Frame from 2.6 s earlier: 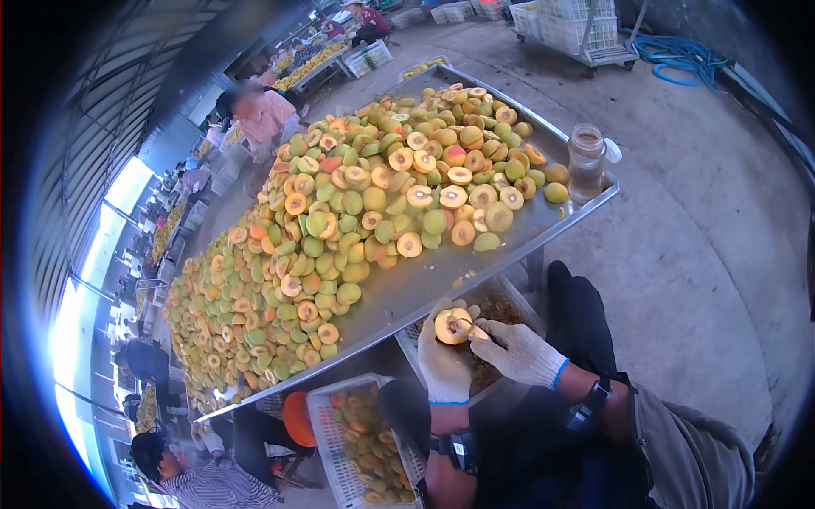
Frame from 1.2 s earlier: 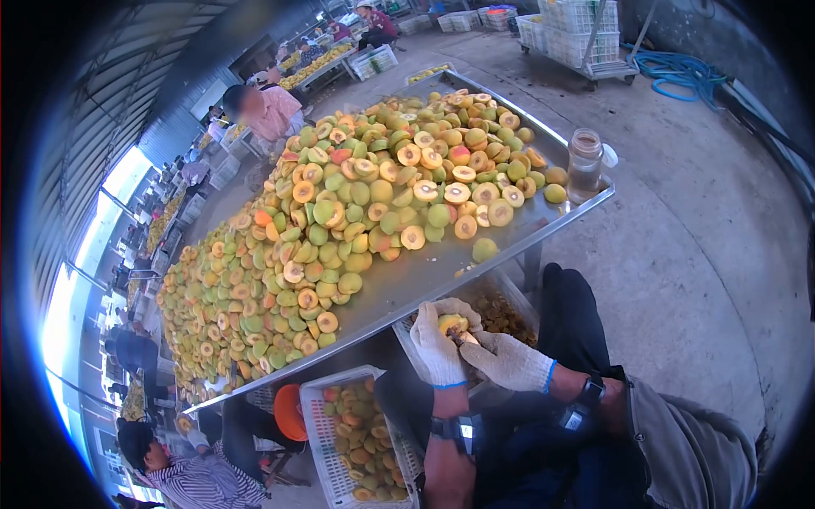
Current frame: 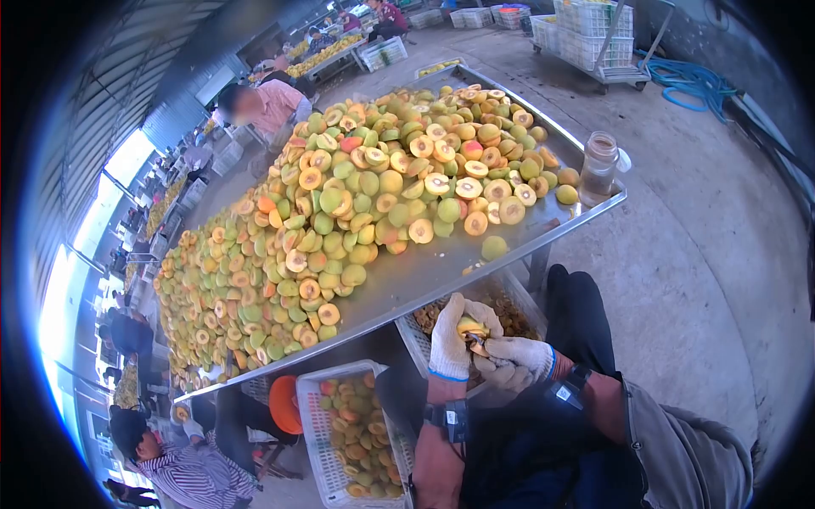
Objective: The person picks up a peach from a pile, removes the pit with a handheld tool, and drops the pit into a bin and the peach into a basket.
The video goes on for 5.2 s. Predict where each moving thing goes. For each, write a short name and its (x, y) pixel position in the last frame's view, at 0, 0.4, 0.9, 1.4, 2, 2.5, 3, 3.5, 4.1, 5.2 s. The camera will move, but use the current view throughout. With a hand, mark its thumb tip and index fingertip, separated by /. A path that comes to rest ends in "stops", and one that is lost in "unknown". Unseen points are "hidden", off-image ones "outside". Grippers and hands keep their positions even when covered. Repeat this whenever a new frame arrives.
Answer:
metal pitting tool: (476, 346) (480, 323) (509, 302) (539, 299) (493, 308) (472, 328) (470, 334) (474, 348) (471, 354) (484, 333)
yellow peach half: (471, 331) (427, 339) hidden hidden hidden hidden hidden hidden hidden hidden
yellow-green peach half: (494, 248) (494, 248) (494, 248) (503, 241) (462, 303) (461, 324) (461, 326) (466, 334) (470, 341) (329, 391)
left hand: (449, 297)/(475, 321) (395, 319)/(420, 315) (372, 311)/(361, 303) (515, 246)/(501, 242) (472, 301)/(465, 284) (438, 313)/(457, 300) (430, 309)/(462, 304) (438, 308)/(472, 319) (448, 316)/(480, 337) (303, 386)/(318, 379)
right hand: (483, 345)/(493, 366) (488, 324)/(488, 353) (509, 308)/(507, 334) (537, 297)/(531, 317) (501, 323)/(502, 330) (474, 338)/(476, 334) (473, 348)/(476, 349) (471, 357)/(471, 366) (475, 359)/(493, 383) (492, 327)/(492, 357)

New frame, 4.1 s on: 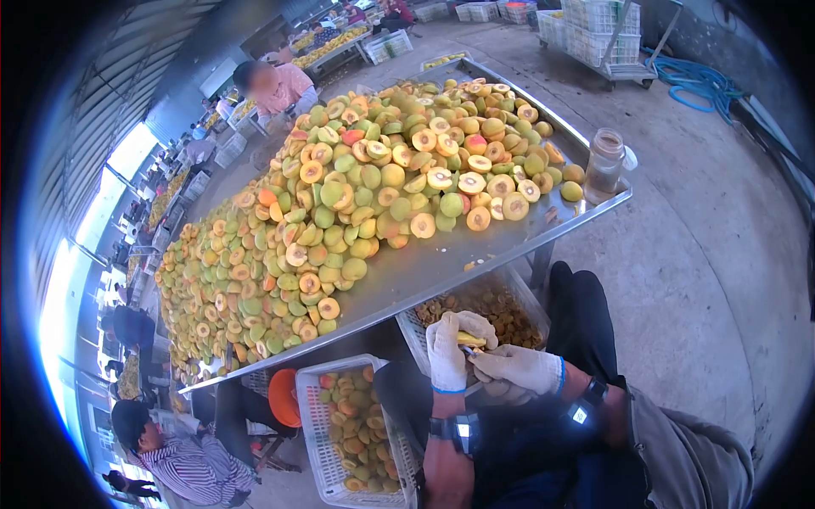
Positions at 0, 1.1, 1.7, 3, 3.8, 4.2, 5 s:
metal pitting tool: (470, 352) (484, 331) (490, 320) (474, 317) (472, 332) (479, 345) (487, 351)
yellow-green peach half: (470, 340) (328, 386) hidden hidden hidden hidden hidden
yellow peach half: (423, 225) (423, 225) (423, 225) (457, 312) (468, 319) (473, 328) (484, 334)
left hand: (448, 314)/(480, 336) (301, 381)/(316, 374) (416, 233)/(409, 241) (427, 306)/(449, 289) (440, 304)/(463, 299) (443, 306)/(476, 311) (454, 305)/(489, 323)
right hand: (475, 358)/(491, 383) (492, 325)/(492, 355) (497, 323)/(498, 349) (480, 330)/(478, 326) (476, 344)/(480, 346) (476, 353)/(483, 370) (495, 349)/(508, 375)

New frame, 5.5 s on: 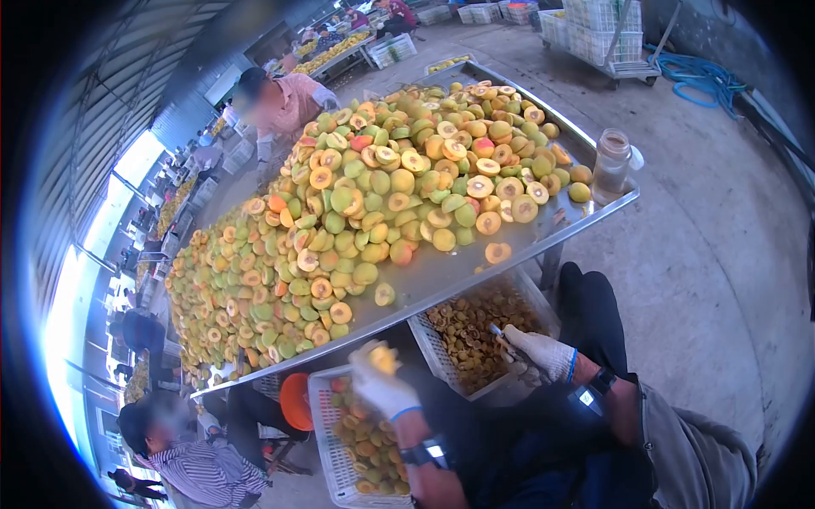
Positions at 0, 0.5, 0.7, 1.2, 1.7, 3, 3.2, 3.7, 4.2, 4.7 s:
metal pitting tool: (498, 333) (495, 331) (502, 329) (484, 326) (481, 320) (476, 334) (479, 341) (483, 343) (493, 351) (494, 335)
green peach half: (385, 294) (385, 294) (375, 279) (408, 275) (486, 307) (468, 335) (474, 341) (495, 339) (517, 339) (474, 336)
left hand: (360, 352)/(373, 343) (370, 299)/(358, 309) (399, 285)/(382, 290) (414, 292)/(412, 281) (435, 310)/(454, 293) (425, 307)/(466, 306) (430, 306)/(475, 311) (444, 306)/(488, 317) (469, 304)/(508, 328) (436, 306)/(467, 311)
right hand: (504, 332)/(512, 363) (494, 335)/(501, 356) (500, 330)/(506, 350) (489, 331)/(488, 346) (487, 331)/(488, 339) (479, 345)/(479, 353) (479, 346)/(488, 373) (488, 349)/(503, 376) (498, 351)/(519, 374) (506, 334)/(513, 366)

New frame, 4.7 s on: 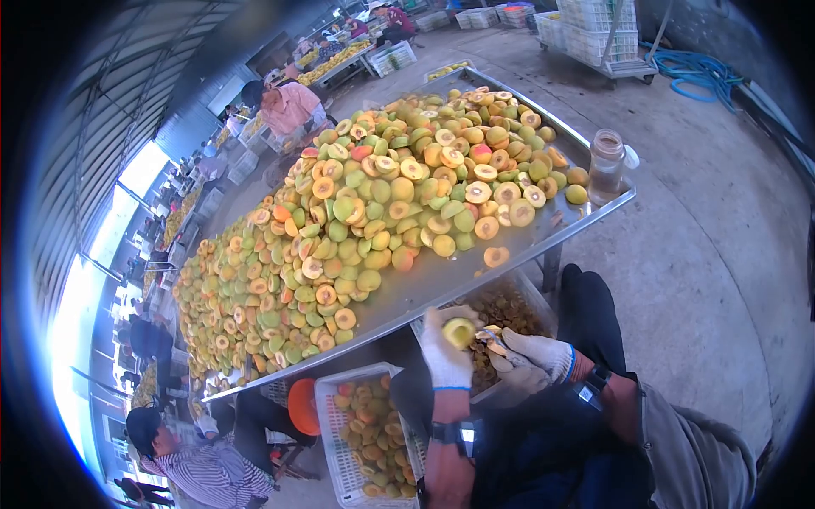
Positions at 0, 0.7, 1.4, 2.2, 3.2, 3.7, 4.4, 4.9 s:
metal pitting tool: (490, 336) (487, 336) (503, 317) (534, 293) (471, 331) (467, 339) (472, 340) (474, 346)
orange peach half: (497, 256) (497, 256) (497, 256) (504, 249) (459, 329) stops
left hand: (435, 309)/(464, 314) (391, 341)/(396, 339) (500, 322)/(489, 319) (509, 249)/(495, 249) (439, 318)/(454, 307) (428, 321)/(451, 314) (422, 317)/(457, 316) (427, 318)/(463, 320)
right hand: (502, 335)/(509, 365) (483, 337)/(488, 354) (517, 331)/(519, 321) (530, 303)/(528, 306) (475, 341)/(482, 337) (469, 350)/(473, 340) (473, 351)/(475, 342) (474, 356)/(474, 360)

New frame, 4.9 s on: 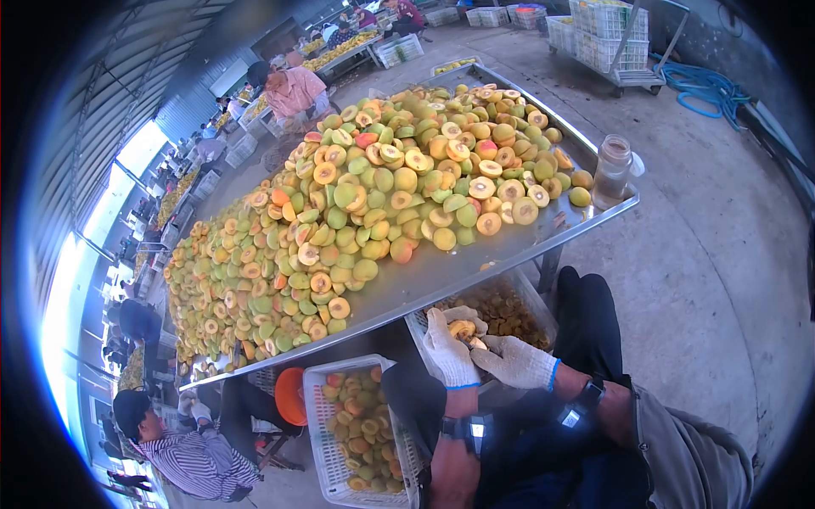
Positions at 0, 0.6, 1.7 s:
right hand: (474, 352)/(473, 356) (475, 353)/(481, 374) (486, 354)/(498, 371)

